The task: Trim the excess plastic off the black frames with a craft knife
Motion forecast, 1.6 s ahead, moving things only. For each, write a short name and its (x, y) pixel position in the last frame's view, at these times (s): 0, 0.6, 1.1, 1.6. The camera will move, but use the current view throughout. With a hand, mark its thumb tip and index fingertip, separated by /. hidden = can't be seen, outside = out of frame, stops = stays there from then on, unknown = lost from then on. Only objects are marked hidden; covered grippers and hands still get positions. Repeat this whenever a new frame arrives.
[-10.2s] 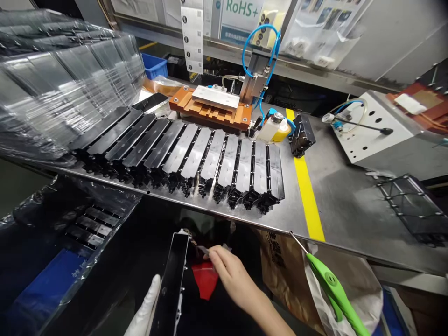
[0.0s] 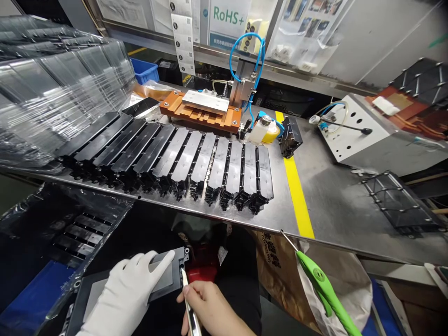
craft knife: (188, 301) (207, 267) (206, 263) (196, 273)
left hand: (134, 275)/(170, 252) (131, 282)/(169, 253) (121, 291)/(170, 260) (120, 294)/(166, 261)
right hand: (182, 280)/(176, 300) (199, 271)/(194, 260) (198, 269)/(191, 259) (197, 274)/(191, 273)

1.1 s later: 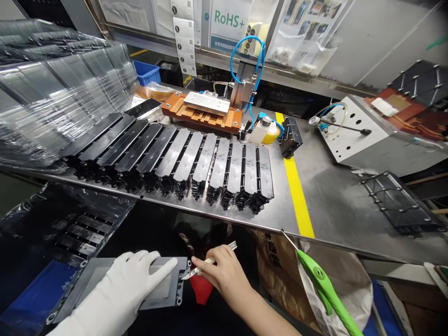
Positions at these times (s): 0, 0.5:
craft knife: (207, 262) (198, 272)
right hand: (200, 268)/(193, 258) (199, 273)/(192, 271)

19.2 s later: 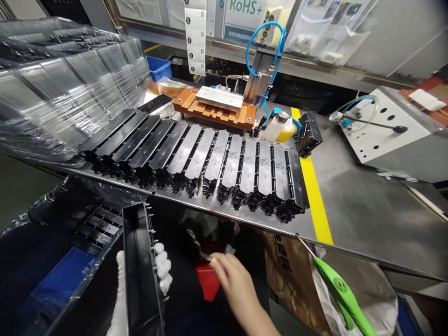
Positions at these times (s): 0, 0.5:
craft knife: (207, 258) (190, 302)
right hand: (211, 268)/(206, 267) (193, 311)/(185, 298)

